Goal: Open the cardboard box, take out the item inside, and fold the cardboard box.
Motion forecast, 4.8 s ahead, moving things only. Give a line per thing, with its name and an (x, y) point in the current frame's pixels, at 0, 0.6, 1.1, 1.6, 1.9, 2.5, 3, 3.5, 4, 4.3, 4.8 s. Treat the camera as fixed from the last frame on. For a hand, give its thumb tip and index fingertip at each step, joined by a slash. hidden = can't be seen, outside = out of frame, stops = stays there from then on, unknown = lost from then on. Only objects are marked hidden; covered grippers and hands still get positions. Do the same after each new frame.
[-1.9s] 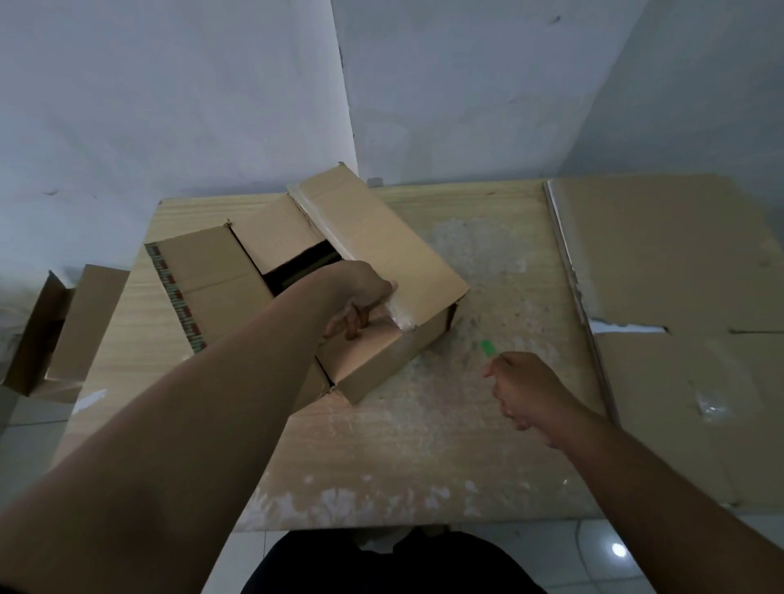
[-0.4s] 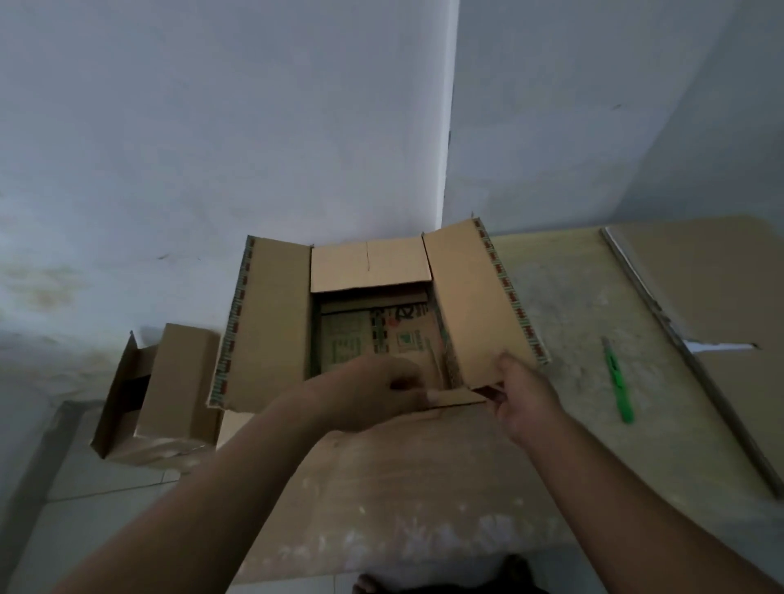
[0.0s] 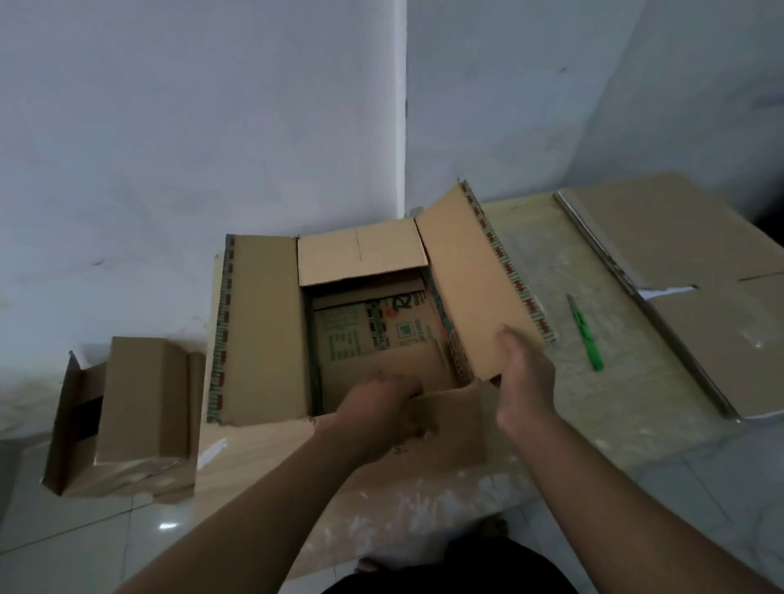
cardboard box marked Pico: (377, 340) (390, 336) (387, 331) (381, 278) (354, 265) (355, 303) (328, 299) (356, 288) (368, 338) (362, 357) (366, 360)
left hand: (424, 425)/(418, 408) (383, 265)/(361, 275) (352, 245)/(350, 215) (395, 194)/(388, 204) (382, 127)/(347, 126) (348, 208)/(294, 190) (322, 169)/(340, 215) (325, 216)/(311, 231) (330, 254)/(304, 286) (340, 359)/(321, 338) (353, 375)/(319, 340)
right hand: (495, 330)/(494, 329) (482, 330)/(495, 332) (482, 342)/(482, 332) (467, 264)/(463, 282) (367, 236)/(354, 231) (453, 272)/(446, 292) (338, 289)/(328, 228) (418, 300)/(425, 294) (419, 306)/(438, 313) (426, 334)/(436, 343) (424, 352)/(415, 337)

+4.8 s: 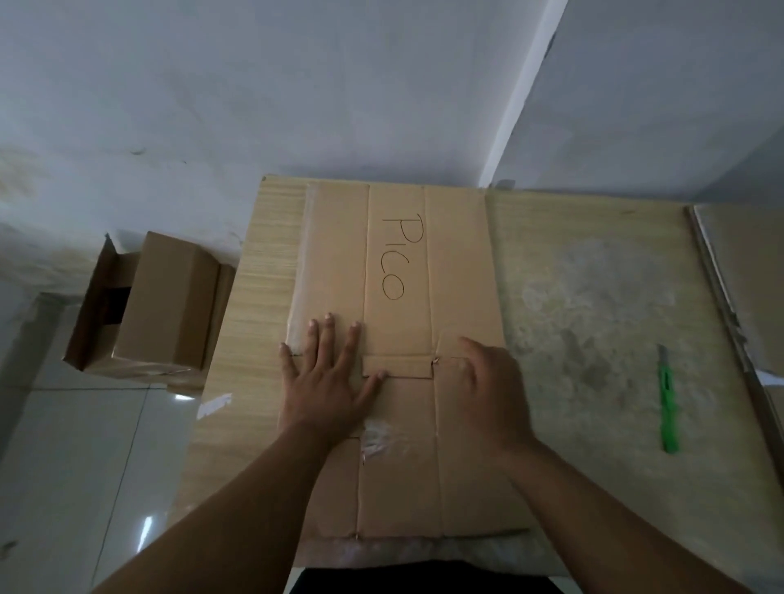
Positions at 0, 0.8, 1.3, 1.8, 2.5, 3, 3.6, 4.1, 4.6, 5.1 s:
cardboard box marked Pico: (399, 358) (383, 342) (384, 351) (392, 352) (386, 342) (389, 328) (387, 326) (391, 336) (393, 382) (457, 413)
left hand: (380, 370)/(353, 319) (368, 366)/(351, 321) (366, 440)/(344, 383) (366, 440)/(344, 384) (343, 315)/(315, 278) (345, 315)/(315, 277) (343, 316)/(315, 278) (343, 314)/(310, 278) (324, 361)/(286, 335) (344, 362)/(325, 328)
right hand: (468, 369)/(462, 347) (396, 386)/(408, 347) (396, 398)/(407, 355) (481, 382)/(519, 356) (417, 346)/(432, 305) (392, 227)/(417, 206) (327, 242)/(319, 226) (466, 308)/(488, 286) (479, 375)/(508, 355) (547, 367)/(562, 339)

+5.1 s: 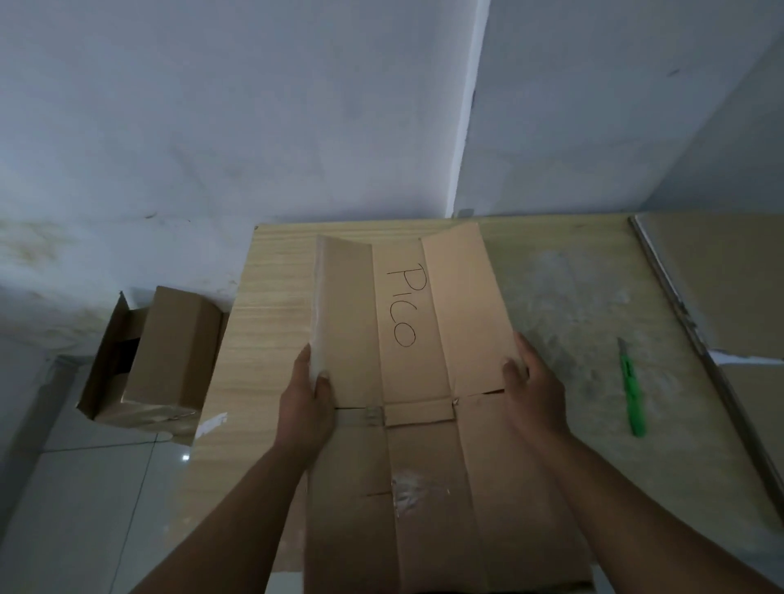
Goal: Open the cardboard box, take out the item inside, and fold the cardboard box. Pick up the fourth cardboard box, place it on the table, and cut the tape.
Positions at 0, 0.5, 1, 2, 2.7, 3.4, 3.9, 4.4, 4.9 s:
cardboard box marked Pico: (419, 398) (706, 337) outside outside outside stops
left hand: (325, 372)/(308, 344) (575, 305)/(544, 277) (728, 302)/(686, 275) (702, 338)/(662, 319) (464, 356)/(444, 332) (171, 406)/(164, 376) (73, 451)/(87, 423) (174, 472)/(182, 449) (244, 442)/(242, 414)
right hand: (509, 362)/(521, 336) outside outside outside (543, 341)/(544, 306) (254, 361)/(265, 326) (148, 421)/(176, 390) (206, 474)/(231, 447) (271, 442)/(288, 419)

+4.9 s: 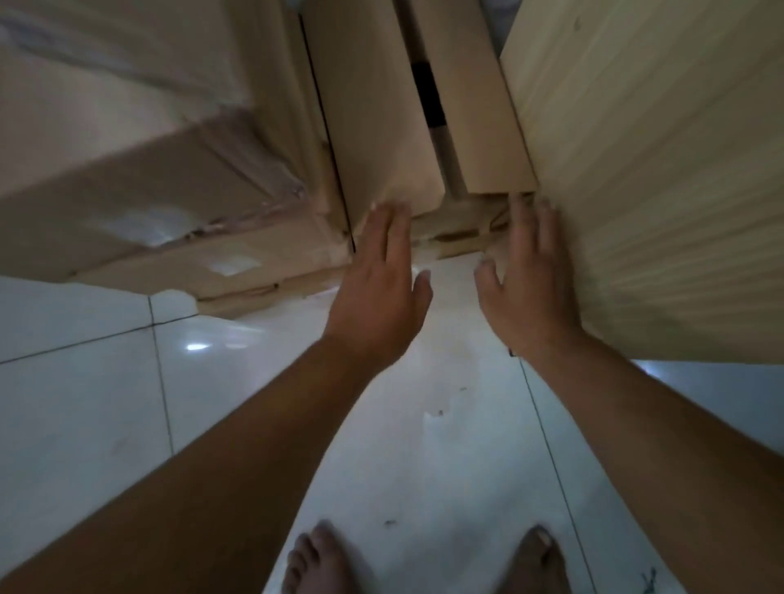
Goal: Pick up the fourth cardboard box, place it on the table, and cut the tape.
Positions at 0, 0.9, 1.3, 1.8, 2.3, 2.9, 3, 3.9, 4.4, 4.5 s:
small taped cardboard box: (423, 116) (442, 199) (437, 207) (491, 262) hidden hidden hidden hidden hidden hidden
left hand: (422, 270)/(395, 201) (406, 327)/(360, 279) (406, 288)/(401, 293) (392, 304)/(401, 329) unknown
right hand: (486, 260)/(521, 195) (514, 327)/(518, 248) (506, 318)/(509, 251) (525, 402)/(532, 291) unknown

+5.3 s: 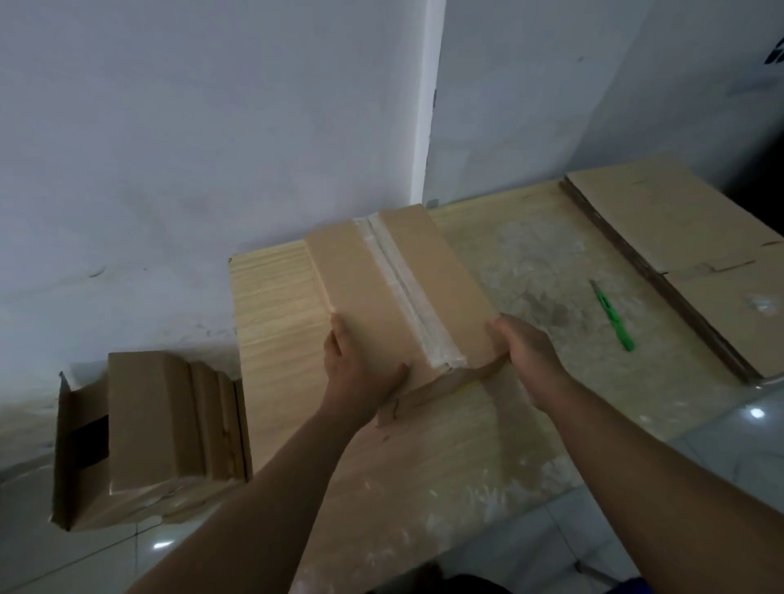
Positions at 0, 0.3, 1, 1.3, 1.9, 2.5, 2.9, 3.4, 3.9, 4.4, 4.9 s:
green utility knife: (612, 317) (612, 317) (611, 305) (606, 293) (443, 243) (419, 235) (377, 227) (375, 228) (397, 262) (412, 286) (409, 280)
small taped cardboard box: (404, 306) (404, 299) (410, 303) (410, 303) (410, 303) (412, 316) (414, 320) (411, 317) (407, 315) (412, 309) (407, 297)
left hand: (410, 363)/(337, 319) (429, 340)/(395, 294) (458, 324)/(434, 286) (459, 324)/(435, 285) (447, 311)/(412, 288) (356, 225)/(353, 221) (348, 222)/(350, 225) (349, 220)/(350, 228) (349, 220)/(351, 229) (371, 264)/(353, 236) (454, 374)/(399, 312)
right hand: (490, 324)/(484, 332) (479, 323)/(484, 296) (606, 319)/(620, 309) (599, 305)/(605, 309) (443, 250)/(443, 252) (420, 237)/(424, 240) (385, 231)/(388, 231) (384, 232)/(384, 239) (409, 273)/(408, 278) (428, 294)/(423, 301) (420, 301)/(418, 300)

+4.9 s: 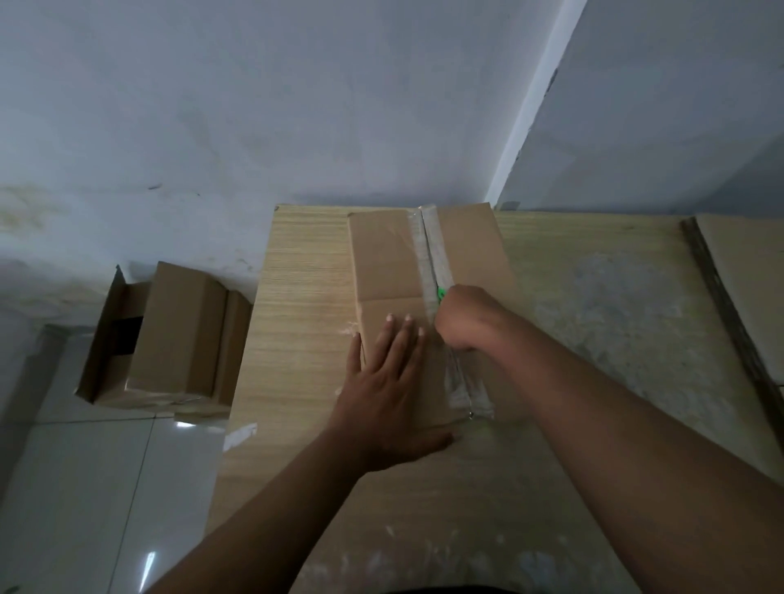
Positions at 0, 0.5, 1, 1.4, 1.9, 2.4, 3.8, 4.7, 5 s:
green utility knife: (441, 296) (467, 304) (494, 347) (495, 363) (498, 359) (504, 354) (502, 359) (536, 317) (541, 297)
small taped cardboard box: (435, 312) (459, 274) (469, 263) (467, 264) (464, 264) (464, 262) (464, 258) (460, 264) (453, 262)
left hand: (453, 424)/(418, 329) (461, 364)/(434, 281) (470, 349)/(437, 265) (468, 354)/(454, 266) (462, 337)/(482, 285) (444, 330)/(482, 287) (445, 323)/(478, 285) (472, 313)/(481, 281) (474, 323)/(472, 260)
right hand: (446, 324)/(446, 320) (474, 345)/(472, 334) (502, 372)/(495, 377) (500, 382)/(497, 382) (500, 382)/(495, 389) (511, 364)/(511, 391) (511, 366)/(517, 389) (541, 296)/(515, 306) (540, 302)/(519, 320)

